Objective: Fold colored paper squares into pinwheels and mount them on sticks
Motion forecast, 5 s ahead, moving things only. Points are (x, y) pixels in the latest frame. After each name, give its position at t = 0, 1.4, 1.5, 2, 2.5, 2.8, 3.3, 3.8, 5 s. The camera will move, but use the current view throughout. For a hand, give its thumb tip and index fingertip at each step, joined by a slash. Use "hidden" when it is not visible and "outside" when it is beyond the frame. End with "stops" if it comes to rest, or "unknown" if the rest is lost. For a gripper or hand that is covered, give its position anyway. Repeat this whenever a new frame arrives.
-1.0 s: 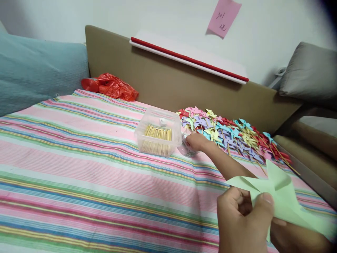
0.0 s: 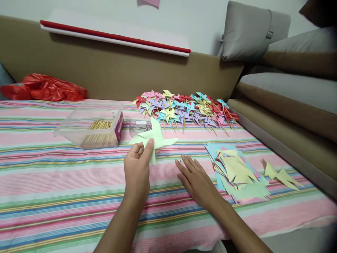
light green paper pinwheel: (154, 138) (181, 157) (181, 157) (183, 157) (186, 158) (187, 159) (187, 160) stops
left hand: (157, 140)/(153, 143) (181, 161)/(178, 169) (181, 161)/(179, 168) (185, 162)/(177, 171) (186, 165)/(178, 175) (186, 164)/(177, 176) (186, 167)/(184, 170) stops
right hand: (180, 176)/(175, 163) (188, 167)/(184, 168) (188, 167)/(184, 167) (187, 167)/(185, 167) (188, 167)/(187, 167) (189, 166)/(198, 164) (190, 166)/(187, 160) stops

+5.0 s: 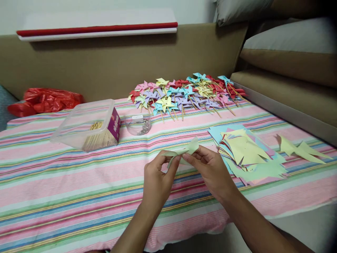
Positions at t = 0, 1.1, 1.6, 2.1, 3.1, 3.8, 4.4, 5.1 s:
light green paper pinwheel: (182, 151) (154, 150) (152, 172) (169, 167) (165, 168) (166, 167) (168, 157) (170, 149)
left hand: (180, 157)/(181, 158) (151, 156)/(144, 170) (145, 197)/(149, 190) (153, 170)/(173, 176) (159, 173)/(171, 176) (160, 172)/(166, 173) (166, 173)/(162, 162) (161, 159)/(160, 151)
right hand: (184, 154)/(181, 149) (154, 153)/(154, 154) (152, 173)/(153, 169) (171, 169)/(171, 158) (166, 169)/(164, 163) (168, 171)/(162, 162) (171, 161)/(167, 156) (171, 152)/(167, 146)

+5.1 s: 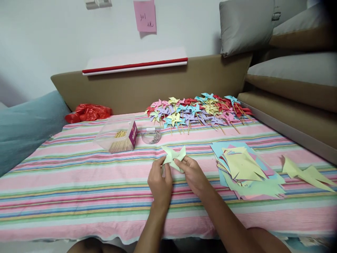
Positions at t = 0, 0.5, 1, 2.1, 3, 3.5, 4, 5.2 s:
light green paper pinwheel: (173, 156) (173, 157) (172, 154) (169, 156) (182, 150) (173, 173) (171, 181) (171, 181)
thin wooden stick: hidden hidden hidden hidden (164, 168) (163, 167) (166, 173) (169, 174)
left hand: (166, 164)/(166, 157) (165, 166)/(167, 159) (125, 142)/(121, 135) (122, 112)/(119, 111) (164, 174)/(172, 172) (162, 176)/(167, 171) (163, 179)/(166, 168) (165, 180)/(171, 172)
right hand: (173, 158)/(171, 154) (173, 159)/(171, 154) (172, 154)/(171, 151) (169, 154)/(166, 155) (184, 152)/(182, 151) (171, 175)/(171, 174) (181, 179)/(173, 178) (179, 176)/(173, 175)

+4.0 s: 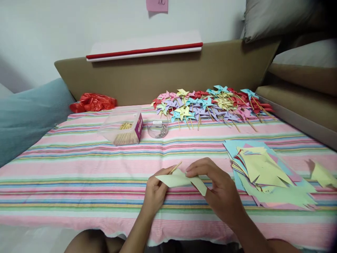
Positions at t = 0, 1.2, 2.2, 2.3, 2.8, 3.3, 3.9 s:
thin wooden stick: (174, 169) (179, 172) (178, 176) (178, 175) (177, 175) (176, 178) (176, 178)
left hand: (171, 176)/(175, 164) (174, 178)/(180, 169) (174, 182)/(176, 172) (173, 182)/(176, 173) stops

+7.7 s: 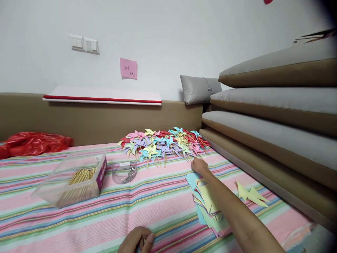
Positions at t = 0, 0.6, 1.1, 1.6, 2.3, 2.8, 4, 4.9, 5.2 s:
yellow slit paper square: (206, 197) (206, 197) (206, 197) (214, 195) (214, 194) (213, 193) (180, 172) (129, 203) (126, 205)
right hand: (191, 163)/(193, 161) (194, 160)/(197, 158) (205, 202)/(206, 188) (207, 195)/(204, 194) (201, 190)/(204, 201) (202, 190)/(204, 194) (193, 165)/(187, 160) (146, 198)/(143, 193) (145, 229)/(149, 196)

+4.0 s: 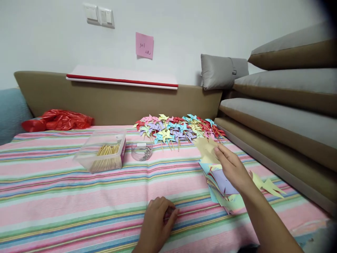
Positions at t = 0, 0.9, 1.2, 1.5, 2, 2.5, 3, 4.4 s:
yellow slit paper square: (209, 150) (157, 175) (154, 177) (156, 175) (160, 175) (162, 177) (162, 178) (163, 185)
left hand: (177, 210)/(174, 213) (158, 178)/(160, 176) (153, 181)/(153, 174) (156, 183)/(157, 179) (160, 184)/(163, 182) (161, 184)/(167, 190) (165, 186)/(166, 190) (165, 189)/(163, 181)
right hand: (214, 148)/(206, 143) (165, 172)/(160, 168) (163, 196)/(166, 171) (164, 189)/(162, 187) (168, 179)/(168, 182) (165, 182)/(166, 185) (165, 184)/(167, 187) (168, 183)/(167, 178)

